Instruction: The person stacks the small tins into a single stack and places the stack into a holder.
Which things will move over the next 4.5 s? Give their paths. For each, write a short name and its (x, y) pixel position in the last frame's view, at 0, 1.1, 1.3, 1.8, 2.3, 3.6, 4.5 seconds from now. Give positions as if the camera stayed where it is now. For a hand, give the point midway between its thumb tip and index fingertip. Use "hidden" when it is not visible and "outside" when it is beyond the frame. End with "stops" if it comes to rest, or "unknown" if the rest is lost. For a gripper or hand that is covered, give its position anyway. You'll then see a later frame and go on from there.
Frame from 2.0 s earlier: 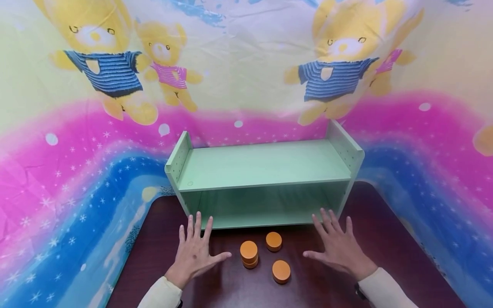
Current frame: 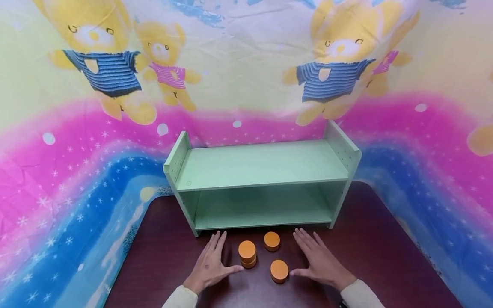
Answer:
small round orange tin: (279, 271) (279, 271) (279, 271) (279, 271) (279, 271) (278, 268) (275, 258)
left hand: (235, 250) (245, 252) stops
right hand: (295, 253) (289, 260) (288, 262) (289, 266) (288, 268) (286, 267) (283, 257)

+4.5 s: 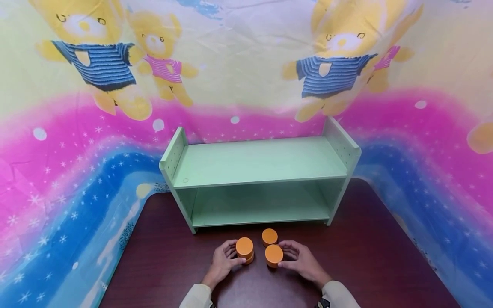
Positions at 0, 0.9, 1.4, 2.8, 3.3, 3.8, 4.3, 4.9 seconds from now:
small round orange tin: (273, 256) (268, 248) (264, 244) (256, 243) (253, 242) (250, 242) (248, 242) (246, 241)
right hand: (281, 255) (275, 247) (271, 243) (262, 243) (260, 242) (257, 242) (255, 242) (253, 242)

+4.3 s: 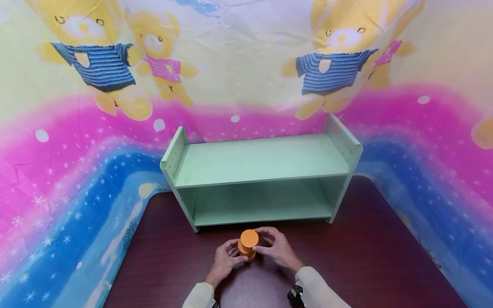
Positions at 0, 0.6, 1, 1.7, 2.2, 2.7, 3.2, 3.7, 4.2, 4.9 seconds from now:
right hand: (257, 241) (255, 241) (253, 242) (252, 241) (256, 240) (263, 239) (268, 238) (272, 237) (275, 235) (276, 234)

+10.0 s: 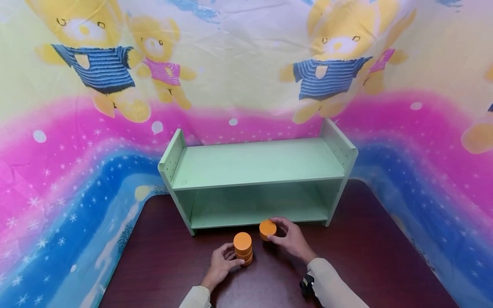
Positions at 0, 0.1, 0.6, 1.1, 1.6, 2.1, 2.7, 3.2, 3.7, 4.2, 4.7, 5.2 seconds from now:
small round orange tin: (268, 229) (268, 229) (267, 229) (265, 229) (264, 228) (263, 227) (260, 226) (258, 226) (255, 228) (251, 230) (248, 232) (245, 233)

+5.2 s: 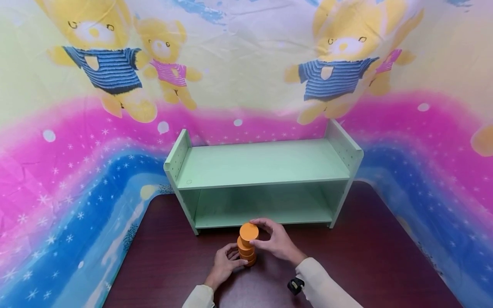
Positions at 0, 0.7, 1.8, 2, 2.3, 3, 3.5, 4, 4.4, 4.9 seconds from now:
right hand: (253, 233) (251, 234) (250, 236) (250, 236) (250, 236) (250, 238) (255, 237) (260, 245) (257, 251) (256, 253)

